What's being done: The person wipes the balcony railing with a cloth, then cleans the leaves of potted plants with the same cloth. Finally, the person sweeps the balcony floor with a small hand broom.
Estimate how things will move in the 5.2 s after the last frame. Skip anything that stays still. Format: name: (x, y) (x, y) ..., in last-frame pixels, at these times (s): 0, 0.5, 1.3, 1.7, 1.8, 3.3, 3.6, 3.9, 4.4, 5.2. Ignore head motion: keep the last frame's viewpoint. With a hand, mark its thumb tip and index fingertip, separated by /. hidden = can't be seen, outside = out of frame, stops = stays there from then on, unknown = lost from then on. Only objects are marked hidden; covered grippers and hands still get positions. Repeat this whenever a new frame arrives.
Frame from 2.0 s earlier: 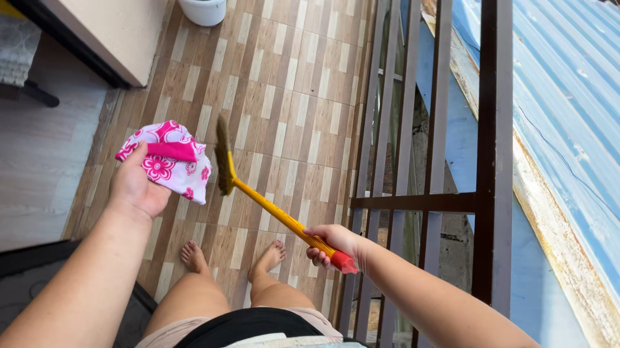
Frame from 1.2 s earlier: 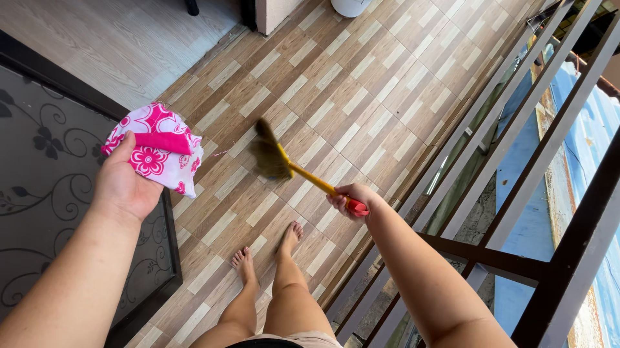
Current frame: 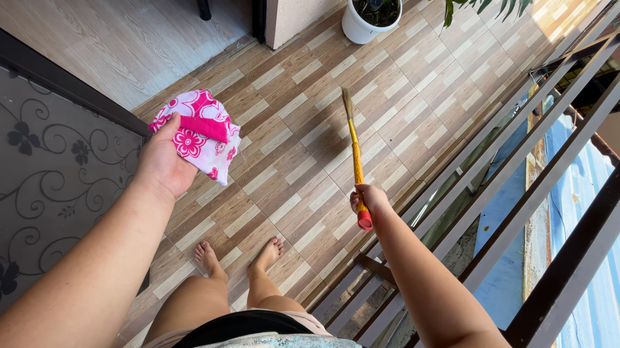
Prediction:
pink and white floral cloth: (199, 133) (138, 77) (84, 15) (44, 5) (57, 5) outside outside outside outside outside
yellow-handled hand broom: (356, 158) (203, 162) (173, 118) (239, 92) (260, 84) (262, 92) (329, 84) (303, 84) (320, 117) (307, 72)
left hand: (173, 114)/(194, 108) (106, 50)/(134, 47) outside outside outside outside outside outside outside outside
right hand: (354, 187)/(354, 192) (219, 171)/(220, 178) (201, 140)/(199, 147) (261, 104)/(259, 109) (277, 100)/(274, 104) (282, 105)/(283, 110) (332, 105)/(332, 109) (312, 114)/(310, 112) (347, 134)/(344, 140) (330, 96)/(325, 102)

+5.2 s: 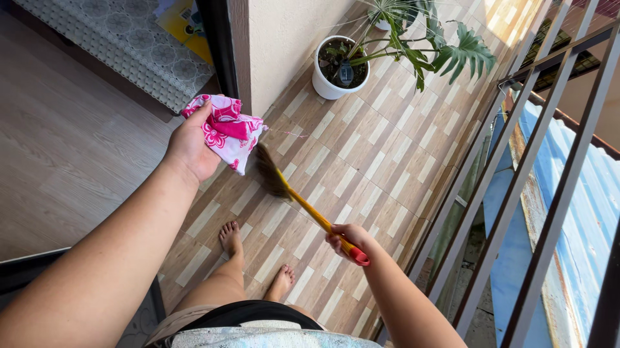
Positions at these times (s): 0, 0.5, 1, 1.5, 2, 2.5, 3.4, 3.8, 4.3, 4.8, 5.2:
pink and white floral cloth: (226, 130) (217, 90) (226, 83) (296, 72) (330, 67) (323, 66) (366, 63) (366, 71) (374, 70) (405, 71) (429, 60)
yellow-handled hand broom: (304, 206) (299, 152) (324, 132) (341, 122) (370, 127) (373, 126) (397, 152) (403, 148) (411, 166) (438, 147) (410, 227)
left hand: (206, 107)/(226, 106) (204, 59)/(222, 61) (211, 55)/(227, 55) (282, 46)/(296, 50) (323, 42)/(334, 46) (314, 40)/(325, 44) (361, 36)/(371, 42) (359, 45)/(369, 50) (369, 43)/(378, 48) (407, 46)/(415, 55) (437, 39)/(443, 50)
right hand: (333, 229)/(330, 234) (315, 179)/(312, 185) (332, 149)/(329, 152) (359, 131)/(353, 134) (376, 148)/(375, 151) (395, 142)/(390, 144) (413, 171)/(411, 175) (413, 178)/(409, 175) (427, 185)/(424, 189) (441, 183)/(435, 181) (391, 264)/(391, 266)

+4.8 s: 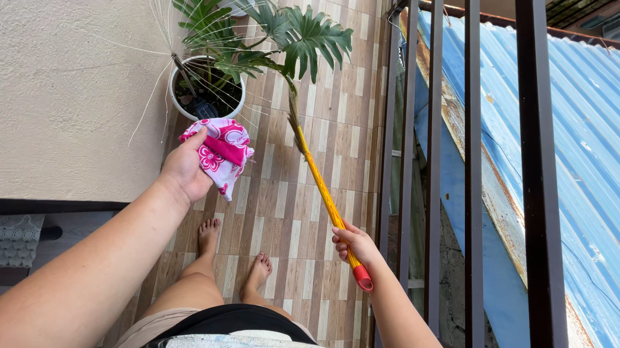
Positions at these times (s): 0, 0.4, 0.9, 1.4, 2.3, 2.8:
pink and white floral cloth: (220, 153) (247, 120) (266, 127) (285, 154) (365, 260) (390, 201)
yellow-handled hand broom: (321, 184) (338, 264) (292, 228) (331, 278) (328, 325) outside
left hand: (202, 127)/(223, 126) (239, 92)/(256, 97) (263, 101)/(278, 110) (286, 130)/(302, 139) (375, 237)/(384, 246) (401, 179)/(409, 191)
right hand: (335, 230)/(334, 219) (328, 327)/(334, 319) (292, 241)/(288, 244) (324, 325)/(316, 325) (317, 346)/(311, 346) outside

